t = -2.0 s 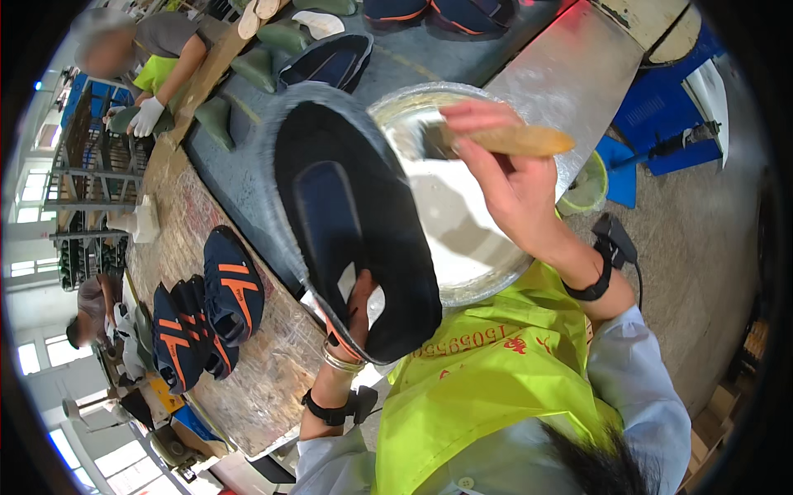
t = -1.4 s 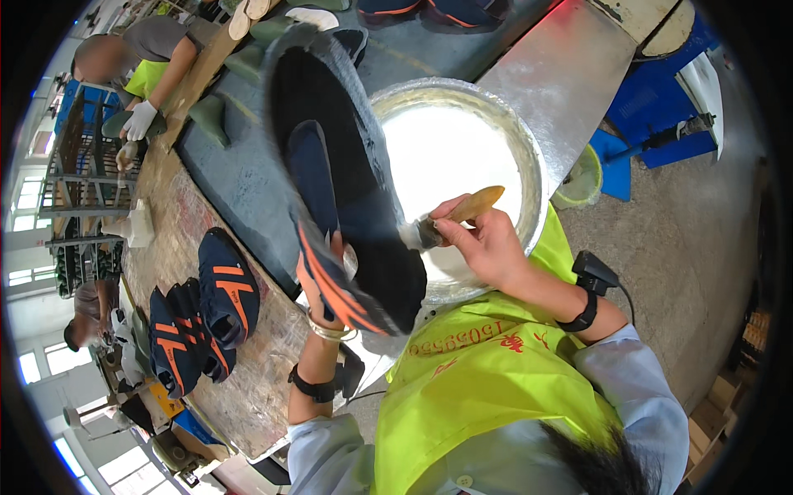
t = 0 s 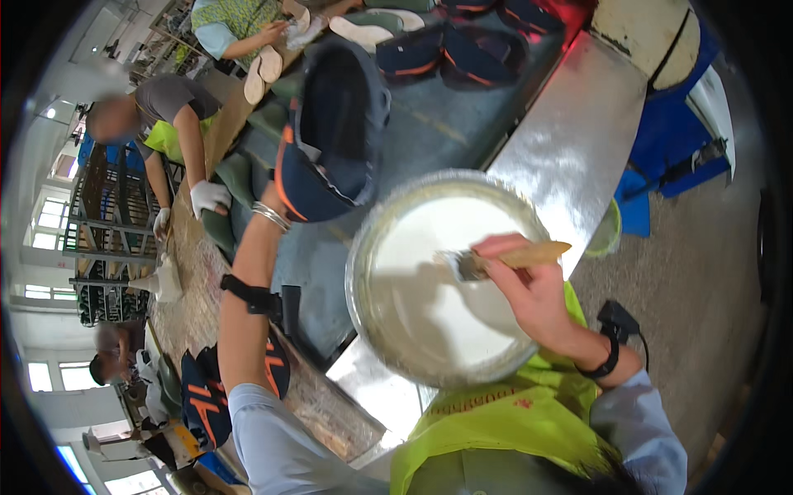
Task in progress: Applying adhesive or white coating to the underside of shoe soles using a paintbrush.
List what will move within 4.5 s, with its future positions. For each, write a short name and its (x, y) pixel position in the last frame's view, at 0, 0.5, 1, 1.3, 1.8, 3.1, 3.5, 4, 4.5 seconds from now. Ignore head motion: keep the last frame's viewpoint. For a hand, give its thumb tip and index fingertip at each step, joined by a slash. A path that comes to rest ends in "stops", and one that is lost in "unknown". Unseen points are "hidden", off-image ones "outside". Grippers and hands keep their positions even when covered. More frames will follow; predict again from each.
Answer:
wooden-handled paintbrush: (502, 259) (523, 241) (528, 243) (523, 240) (525, 236) (484, 295) (448, 269) (441, 302) (480, 294)
navy and orange shoe upper: (332, 134) (364, 138) (403, 140) (423, 136) stops
navy and orange shoe upper: (270, 365) (270, 365) (270, 365) (270, 365) (270, 365) (256, 359) (304, 403) (393, 387) (360, 385)
left hand: (323, 163)/(313, 142) (367, 170)/(367, 172) (364, 163)/(372, 168) (320, 133)/(333, 142) (324, 139)/(336, 148) (243, 395)/(221, 368) (318, 433)/(287, 423) (377, 409)/(365, 388) (329, 388)/(328, 366)
right hand: (488, 267)/(480, 255) (515, 244)/(508, 235) (520, 245)/(513, 236) (516, 239)/(509, 233) (518, 237)/(511, 231) (476, 295)/(468, 287) (444, 277)/(443, 270) (429, 314)/(422, 308) (467, 304)/(464, 297)

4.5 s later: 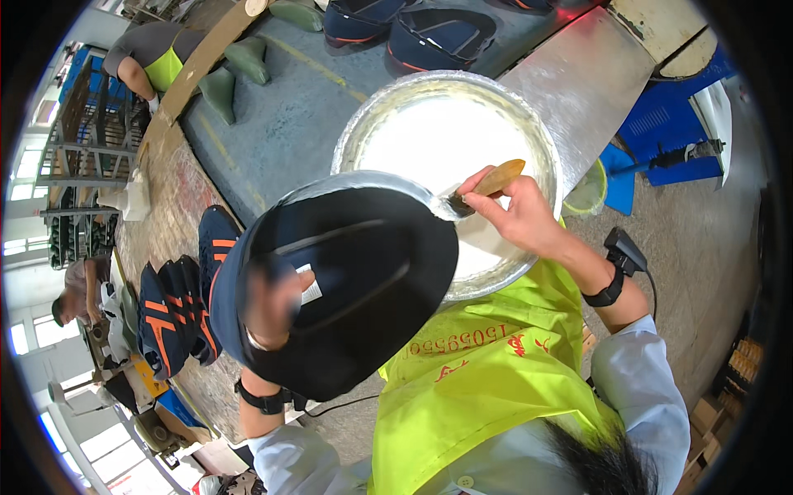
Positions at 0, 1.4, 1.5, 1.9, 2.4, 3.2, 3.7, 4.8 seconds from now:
wooden-handled paintbrush: (481, 189) (465, 216) (464, 219) (449, 177) (456, 163) (450, 186) (449, 185) (521, 142)
navy and orange shoe upper: (337, 285) (334, 175) (342, 170) (325, 164) (321, 163) (259, 226) (249, 188) (328, 61)
left hand: (302, 285)/(303, 259) (345, 223)/(338, 209) (332, 220)/(328, 208) (333, 207)/(341, 213) (339, 214)/(318, 197) (304, 193)/(295, 184) (306, 217)/(296, 207) (319, 144)/(320, 130)
right hand: (467, 197)/(463, 193) (448, 222)/(445, 213) (445, 235)/(443, 228) (437, 187)/(432, 174) (441, 173)/(439, 159) (436, 199)/(424, 190) (437, 196)/(429, 186) (517, 139)/(509, 133)

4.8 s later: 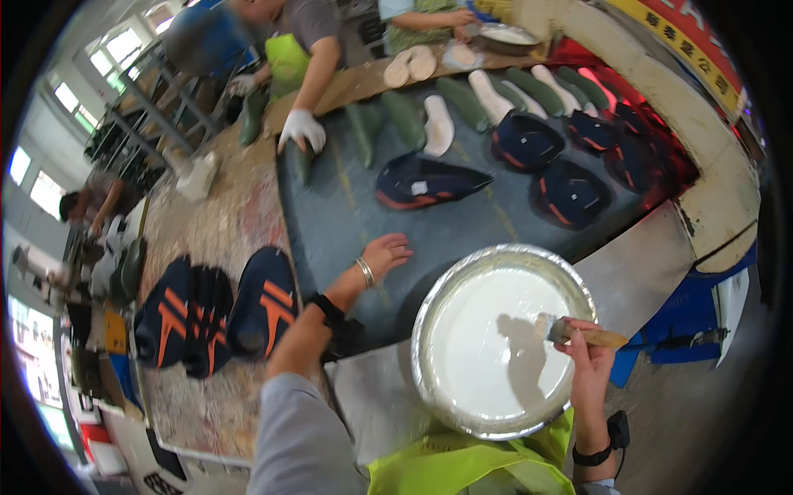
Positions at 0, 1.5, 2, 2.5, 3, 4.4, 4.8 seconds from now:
wooden-handled paintbrush: (580, 333) (540, 331) (529, 341) (524, 362) (546, 320) (511, 348) (505, 383)
navy and orange shoe upper: (263, 301) (403, 392) (419, 404) (422, 381) (419, 387) (430, 321) (421, 327)
left hand: (400, 247)/(404, 234) (375, 394)/(376, 379) (401, 380)/(417, 367) (377, 372)/(363, 343) (368, 387)/(356, 361) (400, 343)/(396, 329) (350, 278)/(390, 262)
right hand: (579, 330)/(573, 322) (527, 338)/(520, 333) (517, 353)/(512, 347) (523, 353)/(516, 349) (534, 319)/(525, 320) (501, 354)/(496, 346) (500, 384)/(481, 380)

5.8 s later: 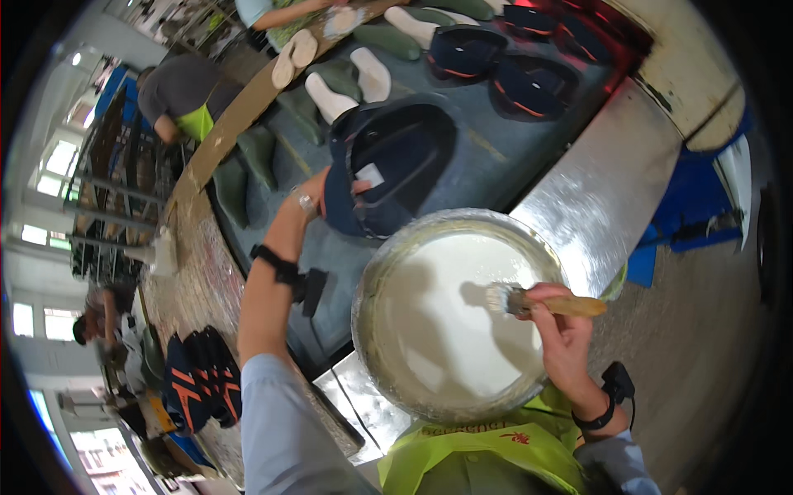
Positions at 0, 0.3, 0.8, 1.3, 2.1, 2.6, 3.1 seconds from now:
wooden-handled paintbrush: (546, 303) (540, 293) (526, 296) (498, 331) (472, 307) (429, 342) (484, 344)
navy and orange shoe upper: (390, 167) (430, 166) (440, 142) stops
navy and orange shoe upper: (185, 384) (185, 384) (185, 384) (190, 376) (358, 396) (402, 408) (353, 400)
left hand: (367, 183)/(364, 184) (392, 175)/(398, 173) (195, 326)/(191, 327) (169, 397)/(160, 370) (323, 407)/(332, 385) (376, 406)/(389, 385) (320, 406)/(314, 380)
right hand: (536, 307)/(530, 297) (535, 295)/(528, 287) (529, 298)/(519, 287) (502, 336)/(492, 317) (463, 316)/(460, 310) (421, 361)/(408, 353) (470, 349)/(466, 342)

